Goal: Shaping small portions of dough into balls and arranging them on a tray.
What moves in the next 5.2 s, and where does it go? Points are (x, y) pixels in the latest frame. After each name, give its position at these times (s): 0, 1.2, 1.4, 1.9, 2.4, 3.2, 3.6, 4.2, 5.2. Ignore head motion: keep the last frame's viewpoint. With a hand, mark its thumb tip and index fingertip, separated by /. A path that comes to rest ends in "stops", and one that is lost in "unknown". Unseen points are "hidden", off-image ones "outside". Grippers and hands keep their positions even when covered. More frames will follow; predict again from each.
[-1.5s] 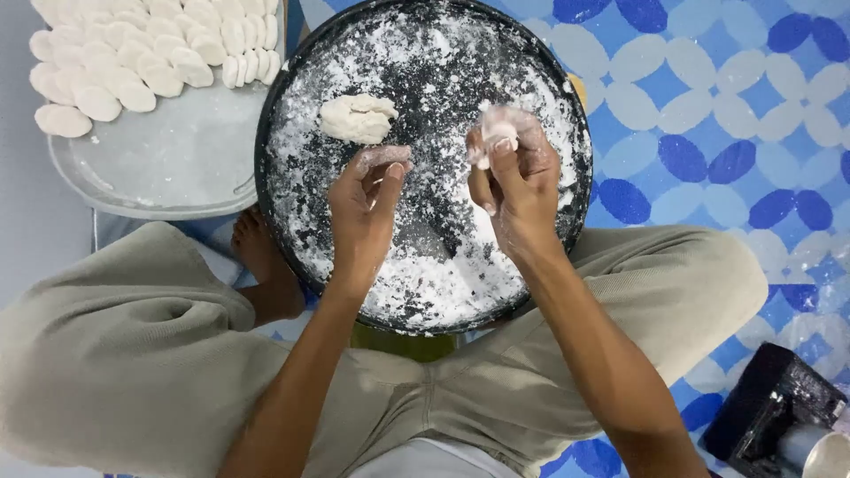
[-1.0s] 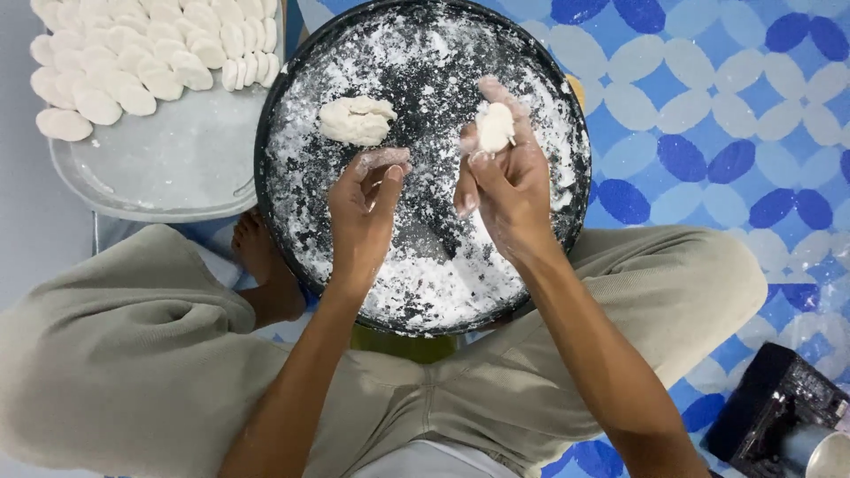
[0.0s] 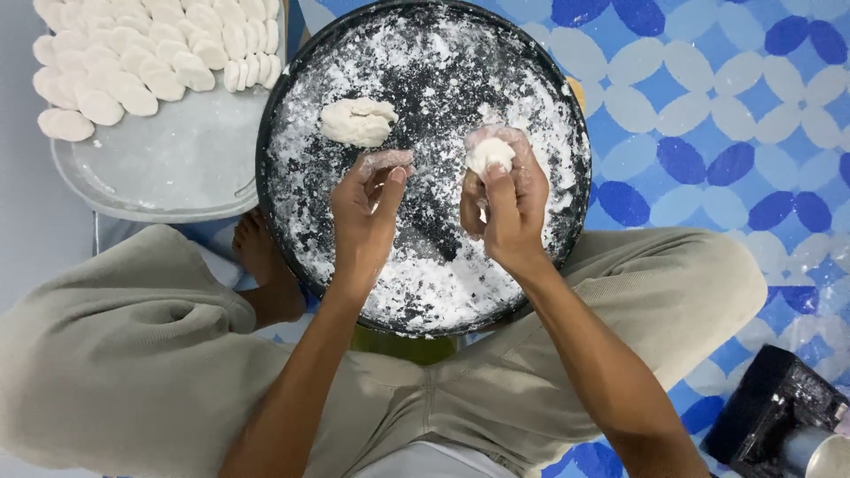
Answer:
small white dough piece: (490, 158) (463, 154) (431, 171) (430, 184) (424, 198) (431, 194) (431, 197) (511, 154) (459, 183)
left hand: (404, 174)/(406, 157) (427, 185)/(431, 153) (434, 192)/(427, 147) (432, 199)/(447, 173) (423, 184)/(397, 143) (437, 203)/(447, 214) (422, 193)/(440, 222) (415, 184)/(449, 175) (465, 206)/(452, 163)
right hand: (486, 163)/(467, 153) (458, 174)/(457, 108) (444, 191)/(447, 123) (424, 177)/(429, 117) (398, 207)/(397, 158) (417, 207)/(411, 144) (410, 199)/(401, 178) (541, 124)/(504, 103) (478, 151)/(445, 111)

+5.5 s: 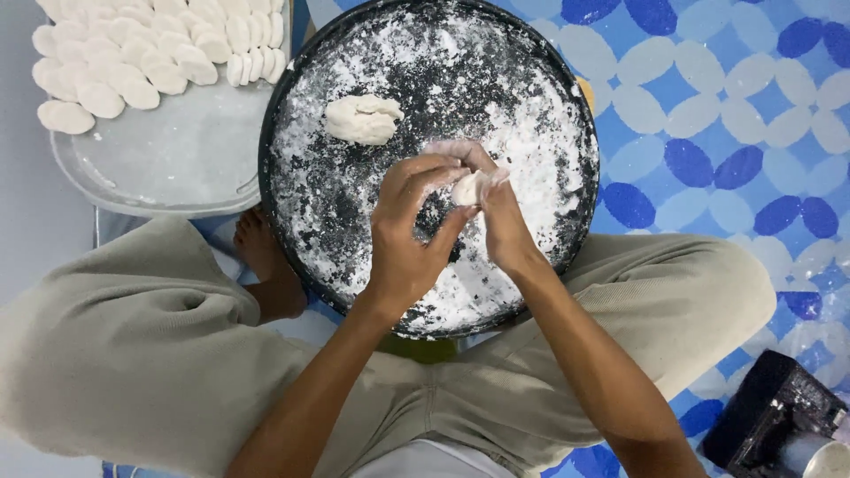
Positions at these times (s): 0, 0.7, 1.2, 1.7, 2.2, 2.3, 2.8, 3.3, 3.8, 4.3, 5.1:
small white dough piece: (467, 190) (469, 176) (458, 188) (444, 194) (419, 195) (431, 200) (409, 193) (386, 181) (383, 174) (394, 198) (445, 194)
left hand: (470, 200)/(455, 168) (458, 201)/(465, 150) (467, 202)/(469, 158) (467, 201)/(463, 181) (457, 182)/(441, 205) (437, 176)/(442, 207) (380, 157)/(425, 194) (328, 163)/(397, 183) (358, 139)/(390, 139) (344, 163)/(399, 156) (474, 200)/(396, 109)
right hand: (493, 181)/(430, 156) (463, 166)/(462, 213) (491, 175)/(455, 228) (517, 166)/(441, 174) (422, 210)/(411, 162) (423, 210)/(415, 162) (412, 205)/(397, 155) (418, 247)/(370, 176) (421, 220)/(403, 168) (397, 230)/(401, 146) (433, 204)/(436, 145)

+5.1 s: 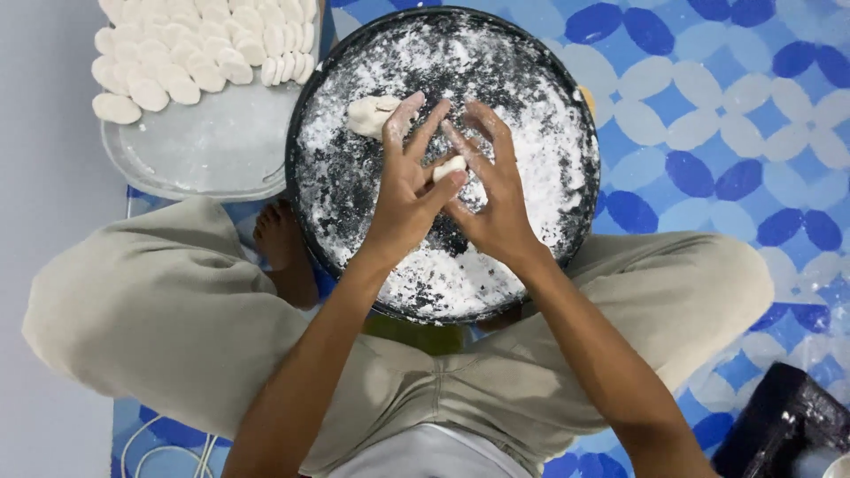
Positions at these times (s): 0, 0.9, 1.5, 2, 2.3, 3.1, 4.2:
small white dough piece: (449, 170) (480, 208) (439, 247) (427, 187) (480, 155) (469, 138) (455, 152)
left hand: (475, 167)/(406, 94) (498, 224)/(482, 233) (450, 246)/(414, 273) (459, 214)/(402, 224) (483, 171)/(462, 180) (473, 165)/(465, 132) (467, 170)/(415, 178)
right hand: (439, 185)/(441, 122) (445, 197)/(468, 159) (422, 243)/(398, 183) (377, 185)/(394, 121) (423, 137)/(461, 76) (408, 125)/(441, 62) (410, 131)/(432, 83)

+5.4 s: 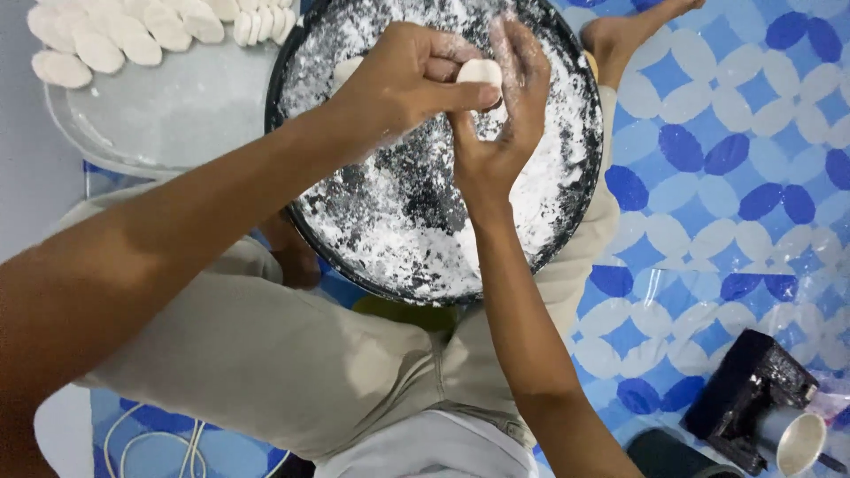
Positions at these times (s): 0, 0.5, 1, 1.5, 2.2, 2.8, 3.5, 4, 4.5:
small white dough piece: (479, 81) (489, 98) (479, 106) (443, 142) (450, 176) (446, 173) stops
left hand: (484, 98)/(490, 87) (501, 111)/(482, 115) (486, 98)/(476, 115) (450, 141)/(445, 120) (417, 202)/(436, 173) (455, 256)/(460, 187) (437, 203)/(420, 151) (430, 214)/(430, 152) (425, 224)/(425, 152)
right hand: (449, 83)/(496, 33) (465, 89)/(496, 49) (437, 99)/(490, 63) (431, 159)/(450, 110) (462, 219)/(462, 189) (479, 220)/(475, 197) (454, 182)/(447, 145) (435, 191)/(441, 168) (438, 190)/(445, 171)

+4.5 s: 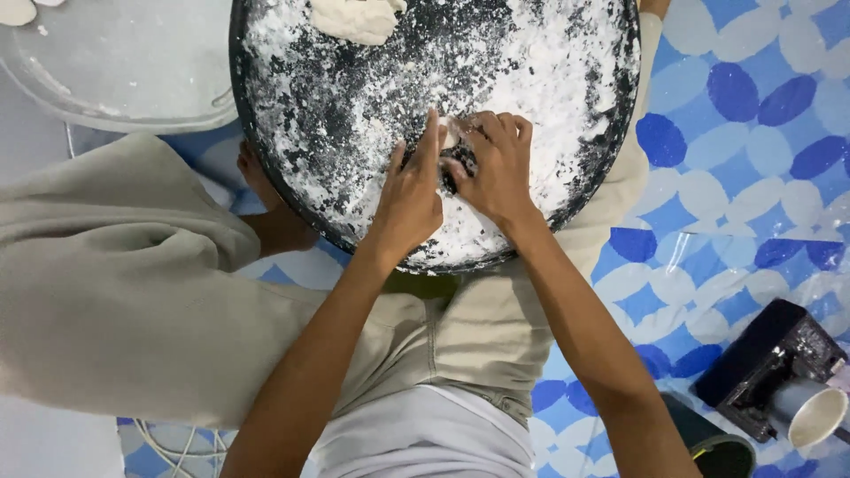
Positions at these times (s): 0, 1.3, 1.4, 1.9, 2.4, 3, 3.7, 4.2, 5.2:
left hand: (425, 194)/(429, 110) (427, 174)/(426, 102) (428, 178)/(427, 105) (430, 172)/(426, 106) (433, 196)/(435, 118) (430, 171)/(423, 100) (432, 192)/(428, 115) (422, 184)/(427, 114) (426, 178)/(421, 109)
right hand: (442, 155)/(451, 132) (444, 153)/(450, 144) (438, 155)/(456, 138) (453, 163)/(455, 155) (460, 174)/(443, 141) (452, 154)/(461, 124) (456, 149)/(459, 117) (453, 157)/(443, 139) (437, 154)/(441, 147)

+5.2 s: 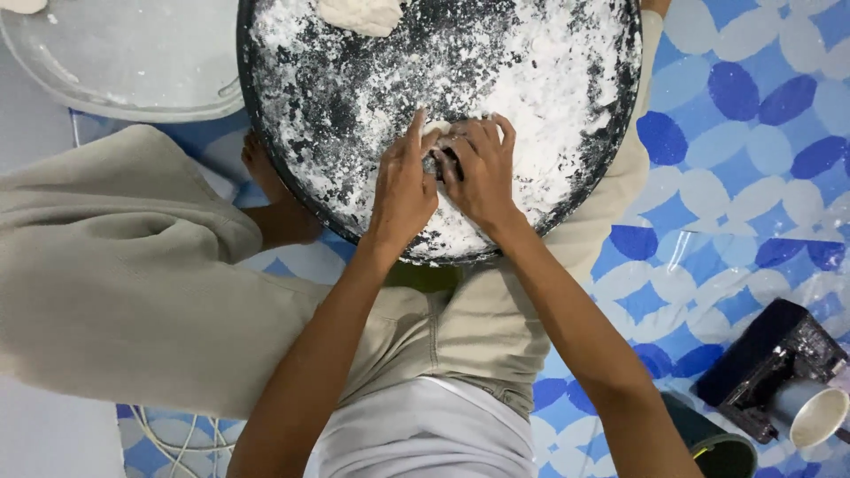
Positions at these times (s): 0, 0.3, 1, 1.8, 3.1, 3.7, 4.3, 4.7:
left hand: (423, 173)/(418, 104) (421, 173)/(414, 110) (453, 184)/(440, 115) (432, 175)/(419, 101) (433, 189)/(435, 134) (430, 196)/(433, 135) (431, 200)/(440, 134) (438, 193)/(436, 131)
right hand: (434, 149)/(438, 142) (430, 154)/(449, 126) (444, 149)/(456, 114) (438, 154)/(458, 100) (455, 140)/(447, 94) (458, 142)/(465, 78) (460, 146)/(473, 89) (454, 149)/(460, 87)

